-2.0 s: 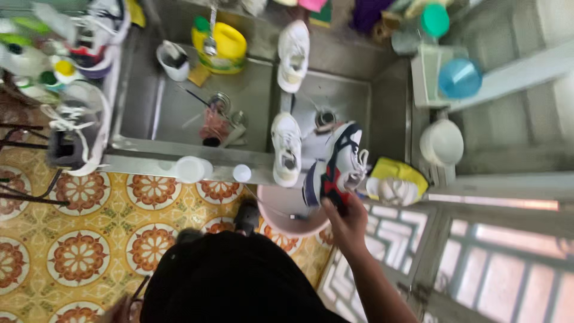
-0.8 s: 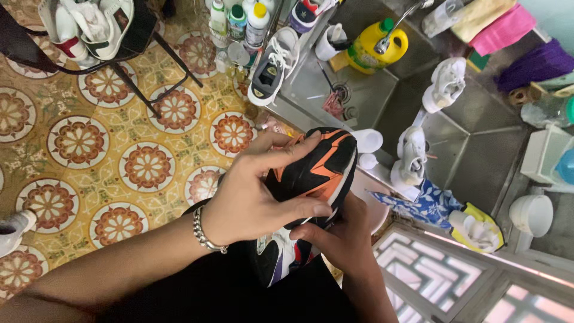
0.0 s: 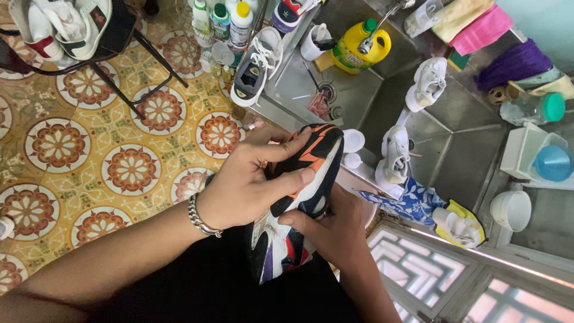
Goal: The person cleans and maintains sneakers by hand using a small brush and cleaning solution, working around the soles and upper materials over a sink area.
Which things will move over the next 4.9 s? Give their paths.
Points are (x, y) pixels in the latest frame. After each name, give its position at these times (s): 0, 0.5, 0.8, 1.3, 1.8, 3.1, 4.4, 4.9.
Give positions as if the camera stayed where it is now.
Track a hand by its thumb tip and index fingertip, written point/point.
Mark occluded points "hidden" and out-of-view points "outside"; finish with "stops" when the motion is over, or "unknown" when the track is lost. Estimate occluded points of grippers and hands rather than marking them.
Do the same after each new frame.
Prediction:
white, navy and red sneaker with black-orange sole: (294, 203) (322, 194) (336, 193) (334, 194) (334, 195) (325, 192) (333, 197) (335, 194)
small blue-handled paintbrush: hidden hidden hidden (455, 156) (436, 139) hidden (399, 140) (472, 173)
left hand: (307, 180)/(309, 141) (326, 168)/(325, 132) (338, 171)/(331, 133) (312, 179)/(299, 139) (308, 181)/(296, 147) (314, 182)/(296, 151) (321, 176)/(312, 144) (342, 168)/(327, 140)
right hand: (284, 216)/(299, 187) (306, 213)/(318, 173) (352, 182)/(349, 155) (508, 163)/(511, 146) (459, 134)/(453, 123) (349, 134)/(349, 128) (425, 144)/(425, 139) (528, 176)/(531, 173)

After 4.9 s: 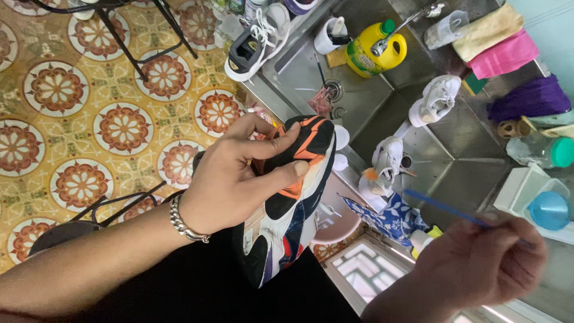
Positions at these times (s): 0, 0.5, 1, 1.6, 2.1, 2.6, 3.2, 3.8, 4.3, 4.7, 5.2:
small blue-handled paintbrush: (453, 212) (409, 211) (382, 232) (385, 231) (382, 243) (393, 217) (393, 193) (411, 193) (385, 236) (438, 213) (414, 233)
left hand: (301, 175)/(295, 140) (309, 180)/(303, 137) (309, 179)/(301, 136) (311, 182)/(303, 139) (309, 180)/(299, 140) (307, 182)/(297, 140) (304, 184)/(297, 141) (302, 183)/(299, 142) (305, 199)/(302, 137) (307, 224)/(307, 140) (304, 217)/(304, 137)
right hand: (513, 230)/(517, 228) (459, 231)/(469, 243) (439, 280)/(442, 247) (443, 259)/(448, 242) (429, 268)/(451, 254) (415, 218)/(431, 208) (425, 180)/(440, 190) (441, 193)/(455, 205) (400, 238)/(422, 240) (491, 222)/(491, 226) (485, 245)/(488, 249)

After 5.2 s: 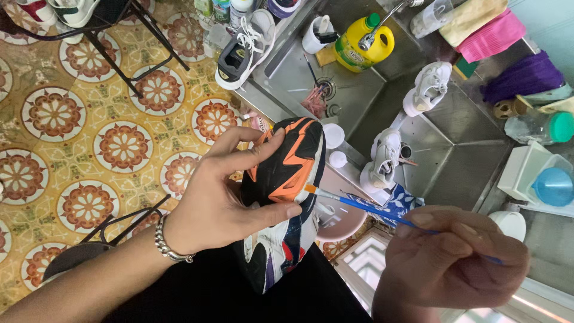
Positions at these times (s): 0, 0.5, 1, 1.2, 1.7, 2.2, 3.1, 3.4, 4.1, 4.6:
white, navy and red sneaker with black-orange sole: (283, 204) (282, 203) (285, 203) (285, 205) (279, 203) (273, 199) (276, 176) (270, 152) (285, 143) (333, 125)
small blue-handled paintbrush: (402, 221) (378, 223) (400, 206) (407, 200) (351, 242) (475, 263) (412, 140) (335, 163) (342, 149) hidden
left hand: (293, 217)/(285, 139) (293, 215)/(283, 139) (296, 218)/(290, 140) (295, 221)/(290, 144) (291, 223)/(278, 138) (277, 220)/(271, 130) (256, 159)/(246, 107) (243, 129)/(225, 98) (270, 170)/(242, 98) (276, 160)/(252, 87)
right hand: (468, 226)/(473, 228) (422, 229)/(437, 228) (448, 217)/(457, 215) (462, 214)/(474, 213) (370, 266)/(401, 257) (393, 262)/(421, 252) (366, 175)/(382, 152) (283, 242)/(342, 175) (289, 229)/(361, 166) (359, 217)/(364, 174)

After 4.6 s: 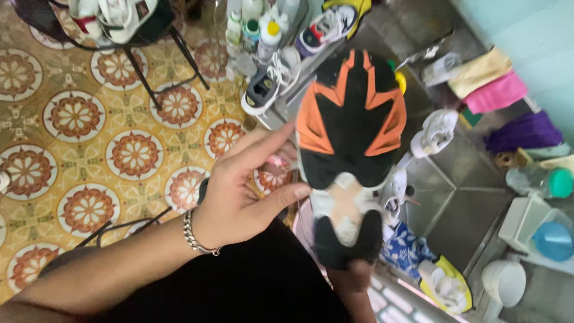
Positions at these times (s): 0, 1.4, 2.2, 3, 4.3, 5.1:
white, navy and red sneaker with black-orange sole: (348, 160) (333, 234) (299, 237) (315, 248) (309, 251) (305, 248)
small blue-handled paintbrush: hidden hidden (423, 227) (373, 211) (401, 225) (368, 168)
left hand: (303, 187)/(291, 121) (284, 284)/(320, 224) (281, 255)/(289, 228) (300, 292)/(295, 246) (278, 292)/(294, 247) (275, 267)/(289, 243)
right hand: (368, 249)/(373, 209) (405, 201)/(376, 208) (426, 227)/(427, 210) (353, 239)/(356, 232) (406, 244)/(410, 231) (372, 171)/(376, 166)

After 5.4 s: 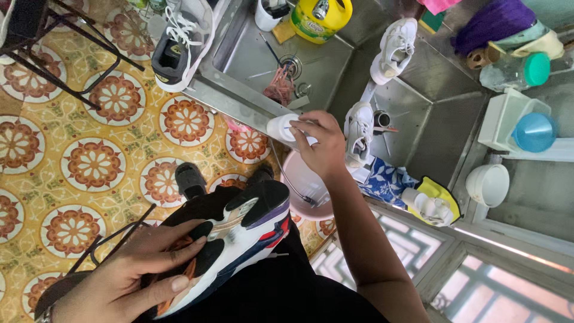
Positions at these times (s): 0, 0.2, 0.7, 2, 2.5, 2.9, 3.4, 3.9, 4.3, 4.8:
white, navy and red sneaker with black-orange sole: (224, 244) (228, 245) (232, 248) (211, 200) (201, 200) stops
small blue-handled paintbrush: (301, 124) (301, 129) (297, 129) (348, 136) (278, 223) (256, 214) (252, 224) (245, 223) (242, 237) (247, 246)
left hand: (183, 282)/(201, 247) (187, 294)/(202, 252) (196, 315)/(208, 260) (195, 233)/(197, 210) (197, 232)/(198, 204) stops
right hand: (294, 129)/(294, 123) (293, 131)/(291, 123) (292, 129)/(291, 121) (388, 142)/(387, 141) (308, 209)/(320, 206) (274, 207)/(291, 201) (276, 218)/(281, 222) (263, 223)/(268, 226) (271, 239)/(276, 243) (267, 247)/(271, 244)

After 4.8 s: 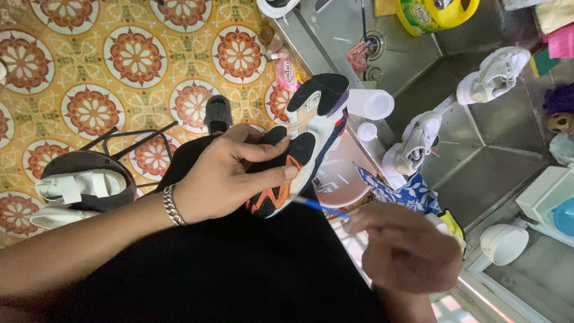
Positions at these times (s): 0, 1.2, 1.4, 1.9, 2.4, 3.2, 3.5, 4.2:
white, navy and red sneaker with black-orange sole: (300, 146) (303, 145) (303, 146) (303, 147) (302, 149) (293, 147) (286, 148) (285, 149)
small blue-handled paintbrush: (345, 214) (368, 209) (353, 215) (374, 196) (361, 214) (390, 110) (381, 110) (378, 114)
left hand: (288, 179)/(288, 150) (290, 184)/(288, 151) (290, 185)/(289, 153) (290, 187)/(288, 153) (290, 184)/(289, 154) (261, 183)/(267, 148) (249, 188)/(257, 151) (247, 193)/(256, 153)
right hand: (365, 224)/(383, 225) (396, 222)/(414, 228) (382, 219)/(398, 228) (410, 196)/(435, 213) (385, 216)/(409, 224) (388, 114)/(395, 117) (377, 111)/(382, 107) (381, 113)/(388, 104)

